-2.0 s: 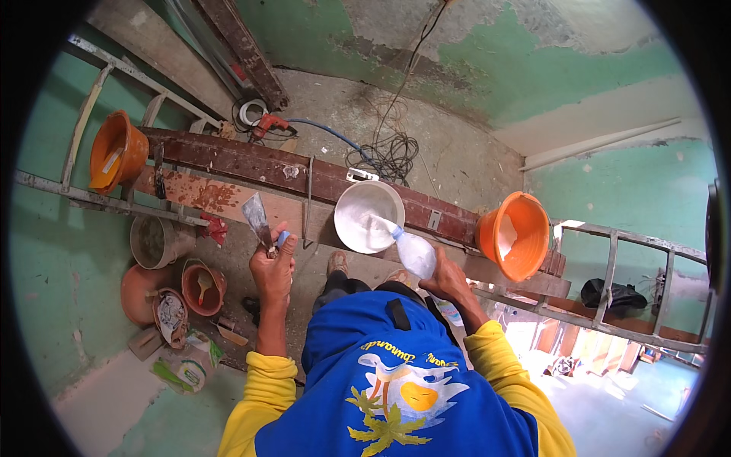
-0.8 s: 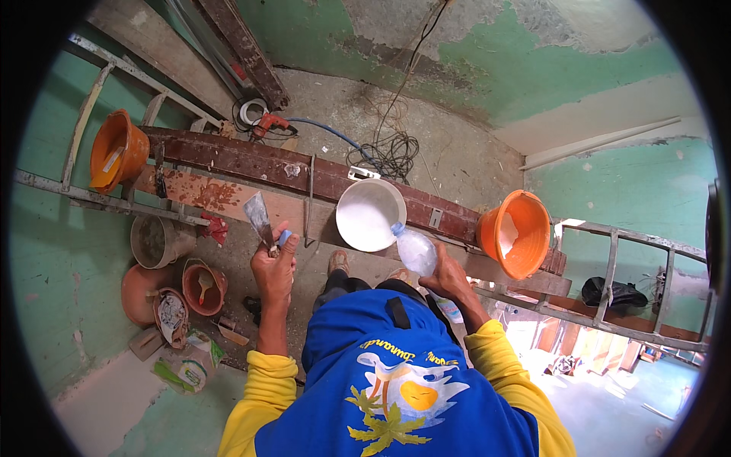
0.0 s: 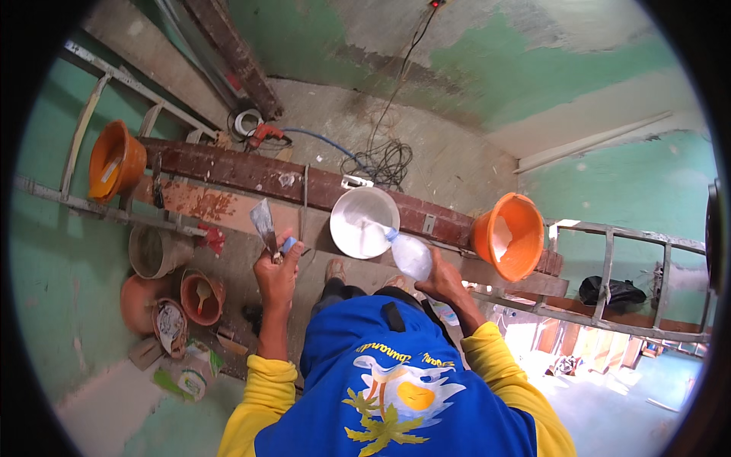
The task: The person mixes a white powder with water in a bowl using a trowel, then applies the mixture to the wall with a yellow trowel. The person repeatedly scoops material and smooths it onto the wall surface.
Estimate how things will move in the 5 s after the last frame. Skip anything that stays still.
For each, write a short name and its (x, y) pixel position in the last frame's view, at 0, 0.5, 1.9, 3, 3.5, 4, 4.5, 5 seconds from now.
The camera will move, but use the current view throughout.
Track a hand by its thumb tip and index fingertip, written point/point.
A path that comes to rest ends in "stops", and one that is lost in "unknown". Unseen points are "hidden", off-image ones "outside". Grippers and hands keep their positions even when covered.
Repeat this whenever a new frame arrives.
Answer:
metal putty knife: (266, 228) hidden hidden (278, 205) (278, 209) (283, 209) (305, 205) hidden
blue bottle cap: (288, 243) hidden hidden (313, 217) (314, 219) (319, 223) (341, 231) hidden
left hand: (299, 244)/(289, 233) (329, 231)/(321, 217) (340, 204)/(336, 191) (317, 226)/(307, 215) (319, 229)/(308, 218) (323, 233)/(312, 221) (339, 238)/(331, 223) (387, 223)/(381, 217)

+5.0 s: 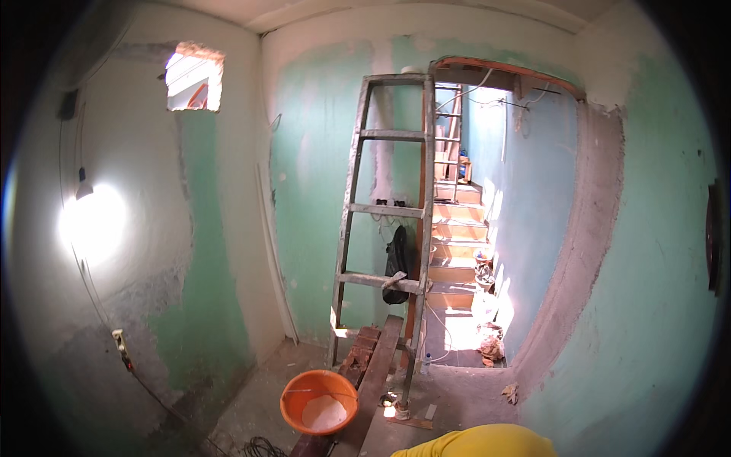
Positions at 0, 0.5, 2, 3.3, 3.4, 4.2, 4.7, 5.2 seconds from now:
clear plastic water bottle: hidden hidden (359, 401) (389, 313) stops
metal putty knife: hidden hidden (290, 401) (322, 407) (321, 408) (303, 390) (324, 404) (323, 418)
blue bottle cap: hidden hidden (349, 371) (391, 287) stops
left hand: outside outside (323, 415)/(318, 401) (330, 403)/(337, 392) (330, 406)/(335, 394) outside outside outside
right hand: outside/(291, 448) (325, 453)/(302, 424) (388, 414)/(346, 394) (377, 407)/(355, 400) (374, 409)/(352, 403) (329, 385)/(321, 383) (331, 394)/(329, 393) (328, 409)/(326, 408)

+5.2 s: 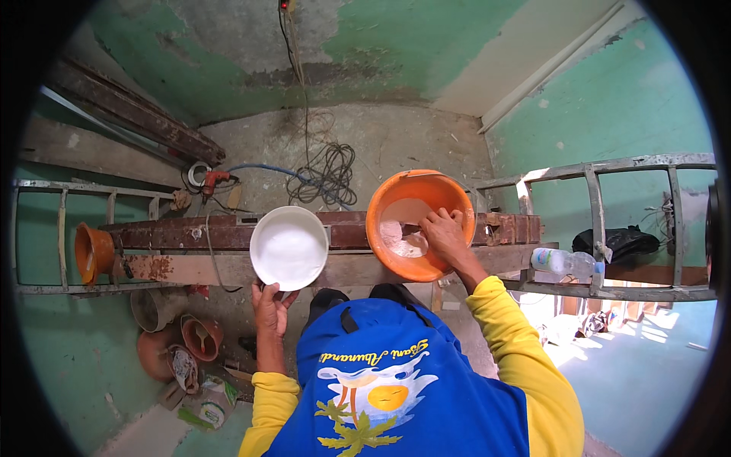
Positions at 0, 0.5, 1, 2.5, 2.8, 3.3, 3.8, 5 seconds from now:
white plastic bowl: (289, 248) (331, 237) (331, 228) (336, 231) (329, 233) (329, 233) (336, 224) (339, 225)
metal putty knife: (412, 230) (411, 224) (425, 216) (412, 199) (431, 224) (407, 232) (425, 223) (421, 202)
left hand: (276, 286)/(267, 269) (311, 276)/(298, 253) (313, 267)/(298, 243) (316, 271)/(301, 245) (308, 273)/(294, 249) (308, 275)/(294, 252) (314, 265)/(299, 239) (318, 265)/(303, 238)
right hand: (426, 232)/(426, 228) (432, 231)/(431, 222) (449, 232)/(451, 218) (435, 222)/(435, 202) (449, 226)/(448, 223) (425, 232)/(422, 229) (448, 231)/(445, 221) (449, 224)/(443, 207)

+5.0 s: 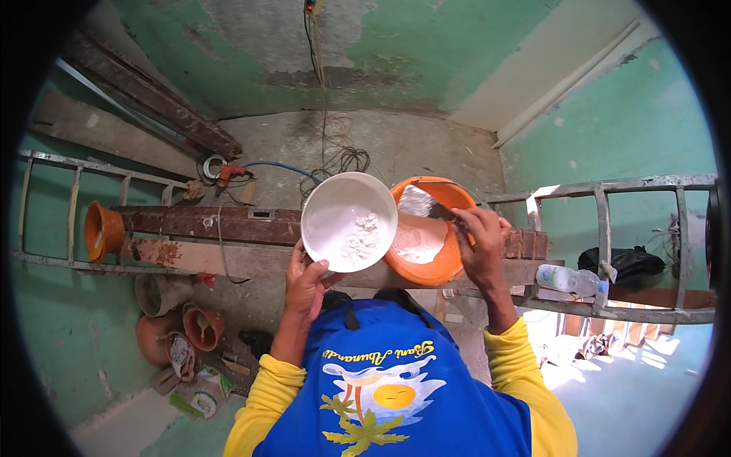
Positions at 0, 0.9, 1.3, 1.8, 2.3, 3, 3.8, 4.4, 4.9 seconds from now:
white plastic bowl: (349, 222) (335, 226) (344, 218) (352, 219) (347, 222) (340, 226) (354, 221) (354, 223) (342, 223)
metal putty knife: (431, 208) (415, 233) (436, 228) (383, 234) (435, 209) (415, 237) (425, 222) (432, 211) (428, 246)
right hand: (457, 231)/(452, 214) (428, 239)/(427, 230) (454, 241)/(453, 230) (416, 248)/(412, 234) (455, 230)/(454, 219) (433, 240)/(430, 236) (449, 241)/(448, 227) (457, 231)/(456, 216) (442, 244)/(442, 244)

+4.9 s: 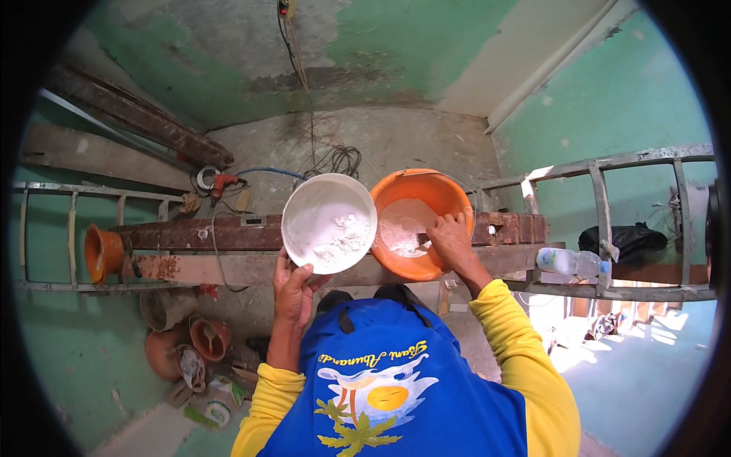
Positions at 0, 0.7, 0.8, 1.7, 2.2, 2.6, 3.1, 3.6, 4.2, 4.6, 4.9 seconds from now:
metal putty knife: (421, 239) (417, 227) (425, 223) (424, 193) (407, 225) (402, 227) (405, 223) (413, 220) (372, 220) (358, 242) (425, 210)
right hand: (435, 236)/(435, 236) (437, 234)/(433, 225) (444, 234)/(442, 224) (442, 219)/(443, 206) (422, 228)/(422, 225) (422, 235)/(419, 226) (425, 234)/(423, 226) (434, 241)/(434, 227) (407, 236)/(400, 223) (391, 255)/(385, 239) (447, 230)/(445, 219)

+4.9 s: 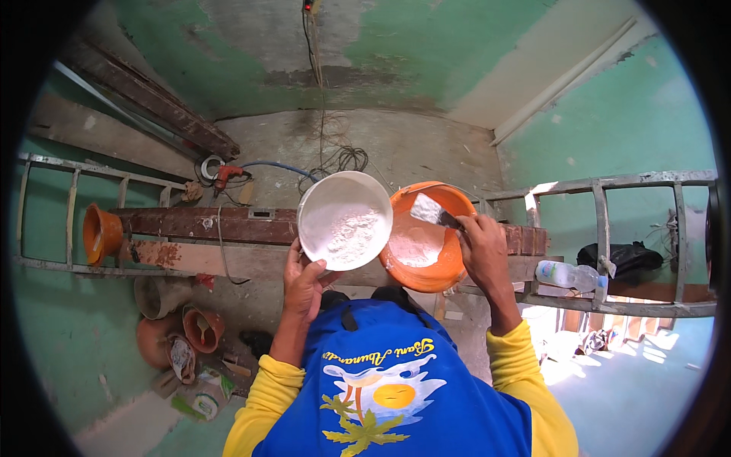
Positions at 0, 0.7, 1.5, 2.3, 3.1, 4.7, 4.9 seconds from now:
metal putty knife: (439, 215) (414, 242) (408, 209) (430, 216) (413, 235) (359, 250) (361, 246)
right hand: (458, 236)/(457, 225) (427, 247)/(425, 238) (434, 229)/(434, 213) (451, 238)/(449, 227) (428, 245)/(428, 237) (397, 254)/(389, 240) (391, 252)/(383, 240)

